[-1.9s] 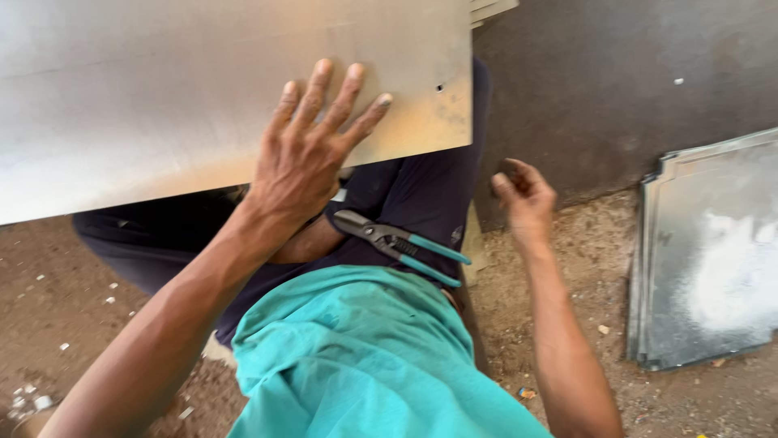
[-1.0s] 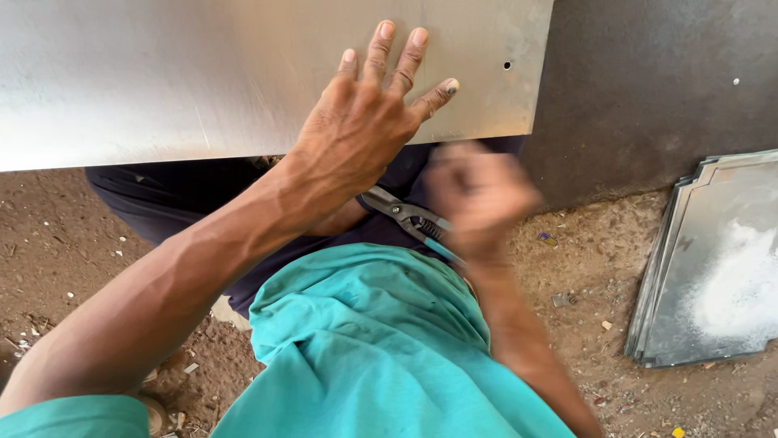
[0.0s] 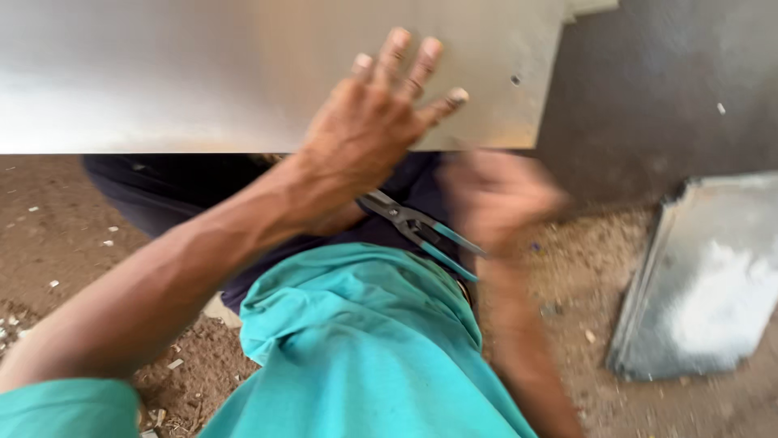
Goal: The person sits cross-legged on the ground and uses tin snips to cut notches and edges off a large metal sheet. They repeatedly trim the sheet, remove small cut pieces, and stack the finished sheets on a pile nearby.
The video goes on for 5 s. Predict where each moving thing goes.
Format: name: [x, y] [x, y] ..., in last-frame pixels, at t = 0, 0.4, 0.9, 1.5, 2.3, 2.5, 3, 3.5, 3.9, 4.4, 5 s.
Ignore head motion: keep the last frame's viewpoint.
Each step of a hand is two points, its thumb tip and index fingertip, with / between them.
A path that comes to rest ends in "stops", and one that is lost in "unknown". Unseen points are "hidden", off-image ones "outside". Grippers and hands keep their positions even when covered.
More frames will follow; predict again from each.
large metal sheet: [274, 73] [383, 64] [293, 116] [157, 160] [205, 112] [215, 82] [256, 69] [245, 59] [227, 48] outside outside
teal-handled tin snips: [413, 225] [413, 225] [443, 240] [276, 225] [325, 164] [380, 184] [407, 166] [395, 155] [398, 147] [444, 136] [495, 132]
small brown notched marking gauge: [495, 131] [461, 111] stops
wide metal offcut strip: hidden hidden hidden hidden hidden hidden hidden hidden [448, 88] [451, 49] [451, 49]
left hand: [407, 128]/[461, 90] [466, 175]/[465, 153] [274, 165]/[278, 158] [228, 224]/[242, 208] [234, 173]/[261, 164] [317, 117]/[343, 123] [370, 103]/[387, 99] [374, 115]/[386, 120] [377, 122]/[382, 132] [418, 135]/[429, 106] [398, 151]/[436, 121]
right hand: [471, 144]/[476, 137] [462, 205]/[479, 178] [490, 272]/[492, 266] [397, 249]/[378, 231] [423, 234]/[410, 212] [406, 263]/[394, 228] [394, 247]/[387, 216] [383, 225]/[382, 223] [384, 208]/[382, 207] [459, 195]/[455, 192] [471, 194]/[467, 188]

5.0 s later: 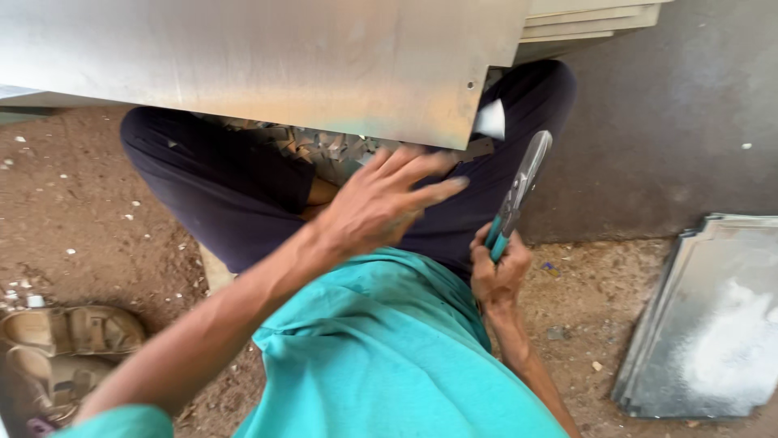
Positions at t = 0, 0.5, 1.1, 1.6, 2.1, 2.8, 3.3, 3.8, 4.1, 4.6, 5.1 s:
large metal sheet: [267, 61] [333, 27] [385, 28] [291, 54] [191, 131] [155, 136] [247, 109] [277, 81] [276, 87] stops
teal-handled tin snips: [515, 197] [490, 173] [496, 159] [467, 205] [422, 178] [407, 159] [479, 178] [448, 179] [451, 177] [461, 183] [478, 182]
narrow metal offcut strip: hidden hidden hidden hidden hidden [322, 156] [358, 155] [434, 135] [442, 141] [416, 172] [416, 172]
left hand: [419, 200]/[459, 179] [484, 86]/[488, 82] [510, 101]/[507, 95] [425, 112]/[430, 114] [315, 174]/[299, 143] [303, 172]/[298, 146] [295, 140]/[313, 135] [425, 114]/[434, 110] [431, 122]/[432, 118] [406, 117]/[417, 117] [410, 115]/[422, 114]
right hand: [481, 240]/[477, 233] [452, 242]/[443, 206] [448, 224]/[442, 201] [450, 264]/[443, 254] [467, 220]/[442, 201] [450, 192]/[455, 189] [497, 252]/[475, 233] [423, 250]/[417, 227] [425, 239]/[417, 238] [461, 255]/[453, 231] [480, 246]/[474, 241]

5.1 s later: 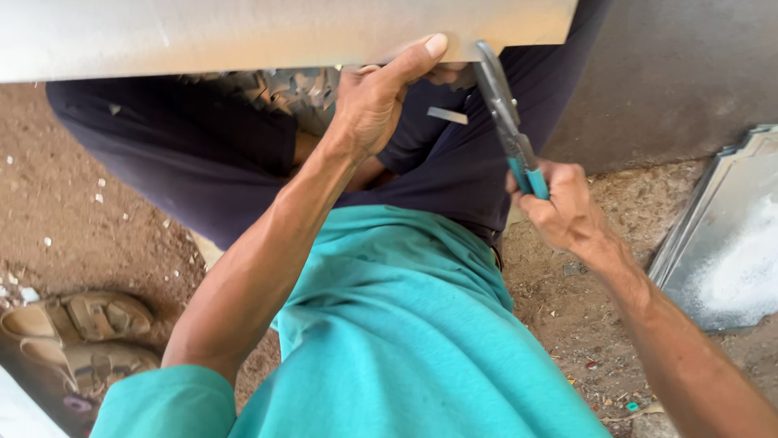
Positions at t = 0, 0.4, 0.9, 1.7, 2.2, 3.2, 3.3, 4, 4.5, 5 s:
large metal sheet: [280, 33] [253, 32] [260, 18] [229, 28] [245, 18] [280, 48] [272, 59] [265, 52] [202, 72] [249, 41]
teal-handled tin snips: [511, 125] [463, 115] [511, 107] [461, 107] [507, 124] [530, 171] [485, 157] [473, 102] [443, 106] [482, 115]
left hand: [441, 51]/[452, 47] [455, 35]/[458, 26] [442, 25]/[456, 30] [458, 22]/[458, 7] [501, 30]/[483, 38] [226, 77]/[245, 93] [284, 71]/[309, 70] [329, 65]/[347, 58] [432, 35]/[437, 23] [455, 11]/[449, 27]
right hand: [518, 199]/[508, 193] [422, 208]/[414, 185] [533, 192]/[520, 169] [426, 203]/[417, 178] [508, 192]/[505, 183] [499, 220]/[489, 212] [488, 222]/[477, 211] [509, 167]/[502, 162] [402, 190]/[398, 179] [495, 181]/[491, 171]

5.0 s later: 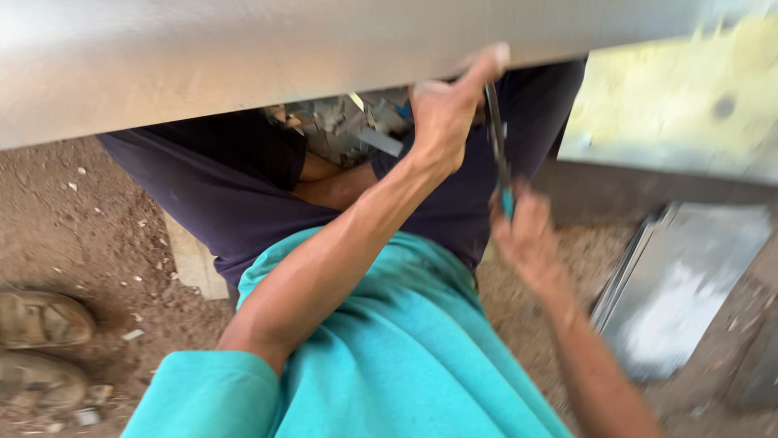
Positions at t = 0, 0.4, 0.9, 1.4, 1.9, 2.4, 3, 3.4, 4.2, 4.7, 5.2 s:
large metal sheet: [316, 46] [336, 39] [338, 40] [208, 85] [213, 82] [251, 90] [255, 81] [264, 50] [221, 107] [290, 20] [290, 20]
teal-handled tin snips: [500, 152] [545, 153] [521, 143] [388, 156] [367, 136] [410, 146] [449, 131] [470, 223] [482, 235] stops
small brown notched marking gauge: [471, 118] [471, 118] [471, 118] [471, 118] [471, 118] [471, 118] [471, 118] [471, 118] hidden hidden [492, 82]
left hand: [495, 61]/[483, 74] [500, 65]/[494, 58] [42, 129]/[74, 104] [222, 116]/[223, 100] [216, 134]/[243, 119] [353, 95]/[369, 86] [349, 79]/[366, 81] [362, 179]/[348, 164] [196, 292]/[200, 295] [393, 201]/[399, 223] [426, 263]/[397, 273]
right hand: [502, 212]/[502, 202] [510, 216]/[499, 203] [499, 211]/[494, 201] [429, 212]/[406, 197] [405, 183]/[398, 177] [401, 223]/[388, 200] [463, 185]/[472, 171] [499, 262]/[507, 239] [372, 154]/[390, 181] [467, 101]/[486, 76] [483, 85]/[486, 73]

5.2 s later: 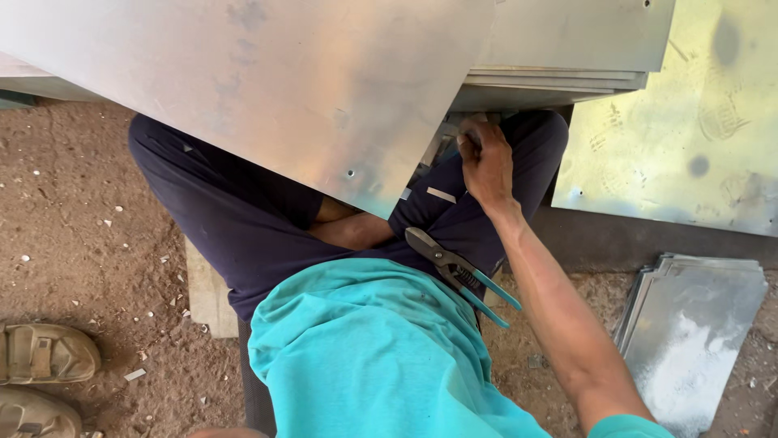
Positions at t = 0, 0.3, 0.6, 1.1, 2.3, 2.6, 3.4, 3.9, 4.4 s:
large metal sheet: [292, 73] [292, 73] [300, 74] [327, 65] [326, 68] [306, 69] [386, 64] [388, 75] [417, 68]
teal-handled tin snips: [452, 268] [452, 268] [452, 268] [452, 268] [452, 268] [452, 268] [516, 228] [510, 187] [455, 232]
small brown notched marking gauge: [470, 140] [504, 126] [471, 110] hidden [481, 94] [475, 131] [464, 203] stops
left hand: [396, 275]/[375, 289] [364, 215]/[354, 247] [377, 151]/[380, 161] [407, 144]/[403, 129] [399, 130]/[404, 144] [389, 142]/[388, 144] [484, 127]/[487, 136] [488, 136]/[489, 142] [386, 127]/[385, 121]
right hand: [463, 142]/[464, 132] [493, 138]/[509, 131] [475, 127]/[482, 112] [463, 167]/[444, 158] [466, 114]/[465, 112] [445, 226]/[434, 212] [492, 295]/[481, 268] [486, 260]/[473, 245] [469, 282]/[456, 276]

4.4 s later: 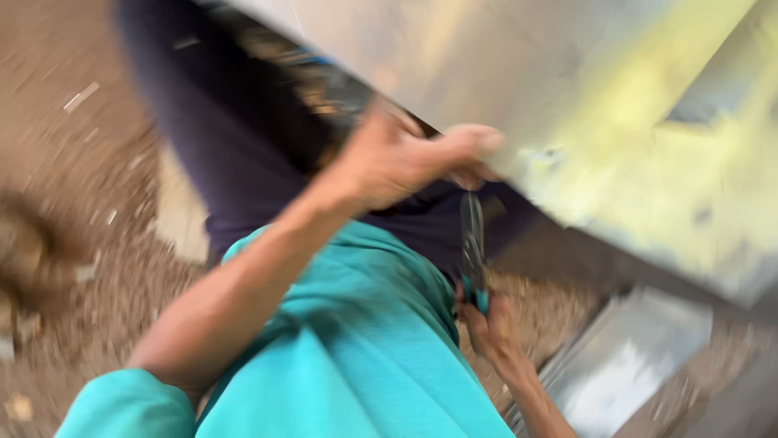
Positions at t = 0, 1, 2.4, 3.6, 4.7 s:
large metal sheet: [535, 85] outside outside outside outside
teal-handled tin snips: [473, 253] [282, 126] [361, 141] [246, 91] [501, 122]
grey metal offcut strip: hidden [256, 119] [225, 105] [225, 105] hidden
left hand: [463, 137]/[460, 124] [231, 95]/[243, 100] [205, 52]/[194, 16] [144, 56]/[167, 52] [502, 68]/[500, 71]
right hand: [465, 303]/[453, 291] [370, 194]/[366, 192] [414, 204]/[408, 201] [362, 137]/[361, 137] [420, 202]/[417, 186]

